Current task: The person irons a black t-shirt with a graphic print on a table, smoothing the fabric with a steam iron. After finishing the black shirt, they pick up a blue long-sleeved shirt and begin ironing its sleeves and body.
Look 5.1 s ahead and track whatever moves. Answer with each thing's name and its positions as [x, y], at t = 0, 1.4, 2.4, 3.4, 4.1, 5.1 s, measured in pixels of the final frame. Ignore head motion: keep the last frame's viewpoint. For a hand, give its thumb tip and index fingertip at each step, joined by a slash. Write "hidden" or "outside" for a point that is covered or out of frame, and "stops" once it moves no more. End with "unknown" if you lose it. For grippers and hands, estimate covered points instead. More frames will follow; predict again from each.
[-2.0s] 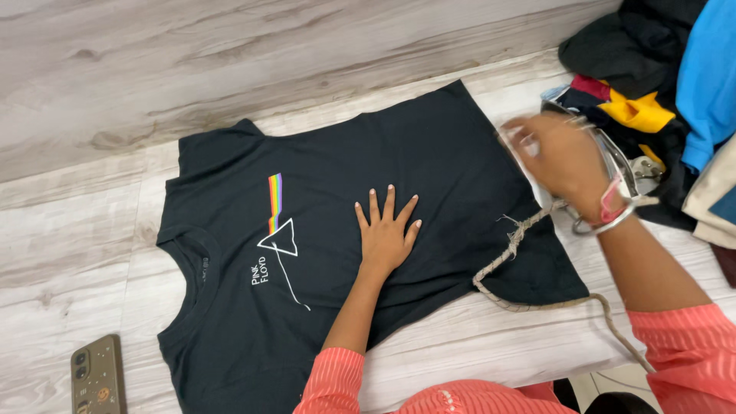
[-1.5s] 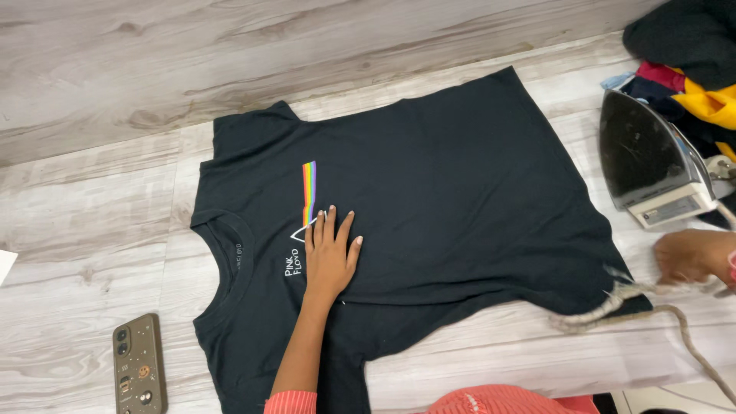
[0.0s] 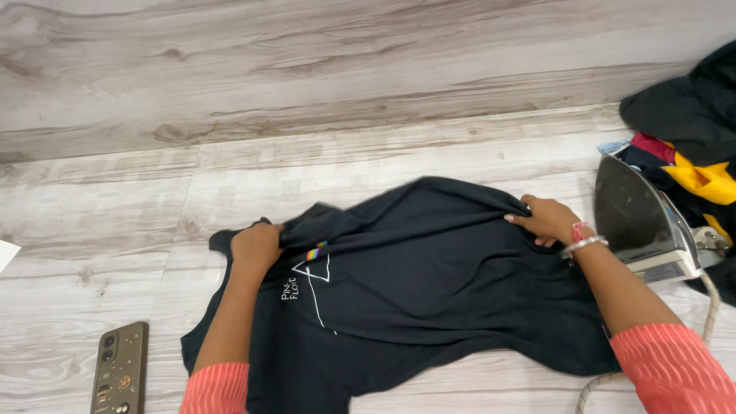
black graphic t-shirt: [408, 287] [391, 247] [395, 199] [404, 233] [410, 238] [410, 238]
corded clothes iron: [644, 221] [644, 221] [644, 221] [644, 221] [644, 221] [600, 233]
left hand: [286, 250]/[283, 225] [254, 363]/[240, 319] [310, 191]/[295, 173] [300, 301]/[300, 292] [419, 295]/[413, 265] [473, 273]/[474, 250]
right hand: [507, 216]/[522, 210] [564, 267]/[559, 265] [471, 178]/[479, 157] [522, 232]/[530, 208] [707, 201]/[717, 199] [611, 244]/[630, 190]

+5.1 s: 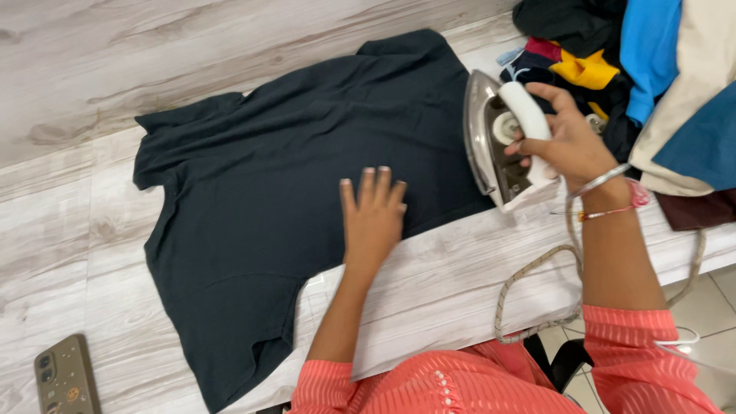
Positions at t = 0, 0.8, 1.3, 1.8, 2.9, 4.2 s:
corded clothes iron: [508, 140] [338, 177] [434, 145] [483, 159] [444, 142] [313, 194]
left hand: [403, 208]/[400, 185] [273, 234]/[263, 216] [272, 237]/[262, 217] [288, 238]/[268, 221] [282, 264]/[266, 241] [249, 264]/[234, 243]
right hand: [517, 148]/[528, 91] [316, 153]/[308, 148] [422, 113]/[413, 106] [481, 118]/[471, 109] [432, 107]/[423, 105] [300, 181]/[289, 176]

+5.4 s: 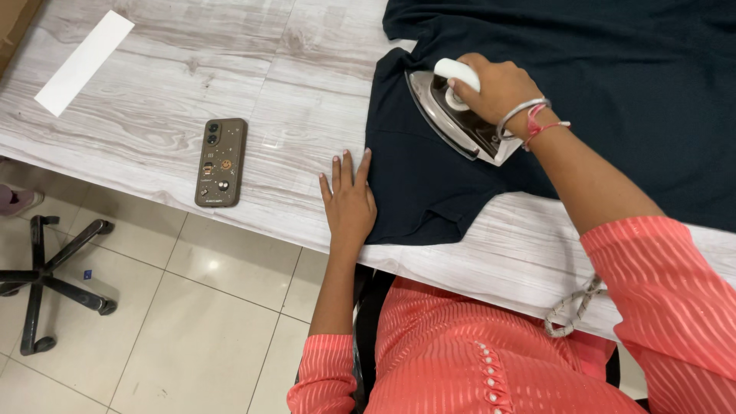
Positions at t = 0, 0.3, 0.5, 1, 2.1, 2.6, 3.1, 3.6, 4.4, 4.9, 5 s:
black graphic t-shirt: [563, 98] [563, 98] [563, 98] [563, 98] [563, 98] [563, 98] [563, 98] [563, 98] [552, 96] [537, 125] [537, 125]
corded clothes iron: [462, 113] [433, 169] [421, 155] [431, 145] [430, 173] [440, 166] [524, 120] [527, 140] outside outside outside
left hand: [364, 183]/[364, 152] [357, 199]/[348, 164] [351, 199]/[340, 159] [354, 195]/[345, 158] [352, 196]/[332, 161] [380, 163]/[375, 133] [370, 164]/[364, 135] [401, 126]/[389, 101] [363, 123]/[353, 98] [663, 220]/[698, 182] [655, 229]/[689, 194]
right hand: [450, 88]/[457, 68] [426, 146]/[419, 114] [411, 135]/[398, 114] [419, 135]/[413, 110] [425, 158]/[417, 132] [432, 137]/[419, 114] [526, 89]/[508, 72] [532, 109]/[514, 92] outside outside outside

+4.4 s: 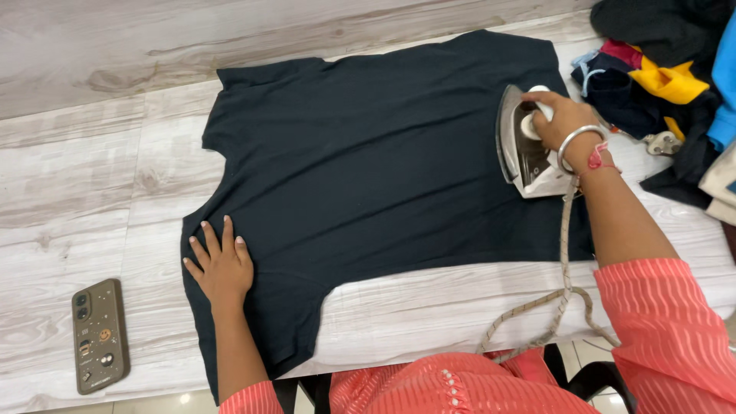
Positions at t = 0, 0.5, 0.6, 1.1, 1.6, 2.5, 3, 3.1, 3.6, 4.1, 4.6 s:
black graphic t-shirt: [374, 178] [390, 212] stops
corded clothes iron: [535, 141] [552, 129] [559, 114] [532, 113] [542, 110] [453, 122] [398, 136] [410, 120] [287, 193] [291, 200] [312, 195]
left hand: [239, 237]/[225, 217] [502, 241]/[510, 205] [502, 250]/[510, 215] [511, 295]/[517, 257] [356, 188]/[346, 163] [290, 236]/[268, 214] [270, 245]/[258, 225] [264, 249]/[255, 229] [253, 259]/[239, 238] [251, 265]/[241, 241] [257, 180]/[248, 160]
right hand: [530, 115]/[521, 99] [552, 94]/[566, 61] [554, 85]/[568, 65] [532, 82]/[535, 55] [540, 81]/[536, 57] [431, 89]/[421, 85] [384, 109]/[375, 101] [393, 88]/[387, 77] [264, 170]/[252, 160] [268, 178]/[255, 173] [295, 171]/[282, 166]

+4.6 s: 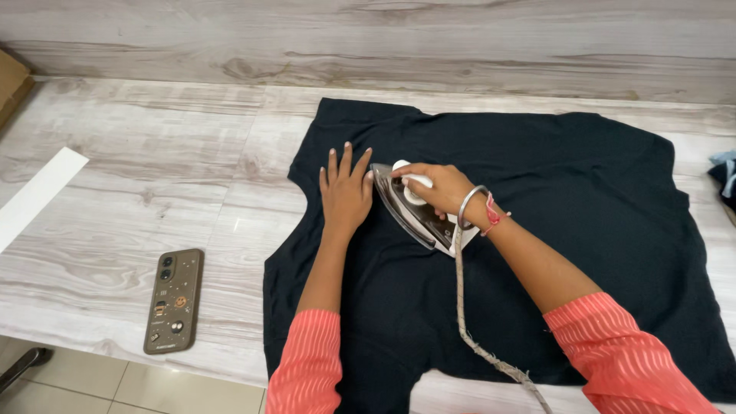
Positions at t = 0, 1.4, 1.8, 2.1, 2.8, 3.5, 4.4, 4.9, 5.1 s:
black graphic t-shirt: [483, 253] [483, 253] [483, 253] [475, 230] [521, 235] stops
corded clothes iron: [420, 207] [699, 173] [703, 189] [652, 219] [673, 215] [691, 165] [670, 153] [510, 170] [581, 168]
left hand: [367, 176]/[364, 154] [553, 182]/[555, 155] [556, 162]/[549, 145] [637, 113]/[622, 111] [691, 99]/[719, 75] [600, 140]/[594, 113] [455, 169]/[445, 142] [390, 196]/[379, 173] [417, 206]/[402, 183]
right hand: [412, 180]/[399, 171] [697, 138]/[685, 125] [697, 158]/[681, 144] [653, 194]/[632, 177] [670, 181]/[652, 164] [703, 126]/[688, 112] [674, 121]/[661, 109] [504, 139]/[494, 132] [582, 132]/[574, 124]

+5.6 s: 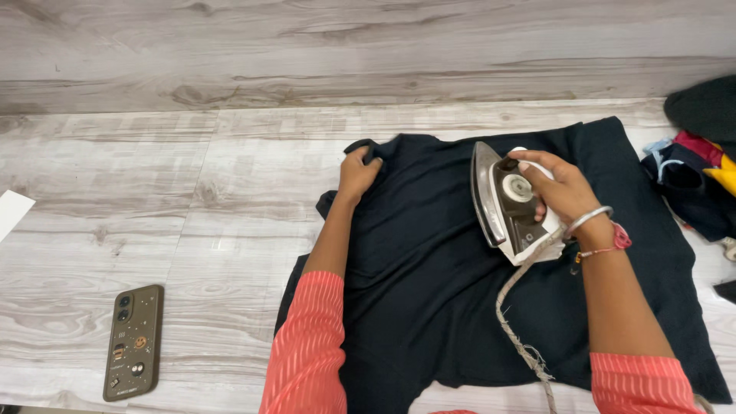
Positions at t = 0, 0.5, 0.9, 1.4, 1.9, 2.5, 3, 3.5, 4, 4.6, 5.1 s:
black graphic t-shirt: [483, 270] [482, 269] [499, 253] [475, 243] stops
corded clothes iron: [515, 205] [520, 205] [519, 205] [443, 182] [390, 144] [404, 144] [414, 160] [495, 161] [550, 164] outside outside
left hand: [380, 164]/[370, 156] [404, 177]/[394, 166] [366, 119]/[342, 86] [388, 227]/[350, 195] [389, 247]/[346, 215] [375, 233]/[350, 213] [364, 201]/[352, 177] [341, 170]/[331, 148] [413, 169]/[399, 143] [399, 158]/[387, 133] [397, 158]/[384, 134]
right hand: [524, 168]/[513, 158] [518, 171]/[508, 160] [516, 173]/[507, 163] [440, 157]/[438, 131] [370, 116]/[368, 97] [386, 113]/[384, 94] [396, 133]/[395, 114] [480, 136]/[479, 113] [553, 130]/[555, 110] outside outside

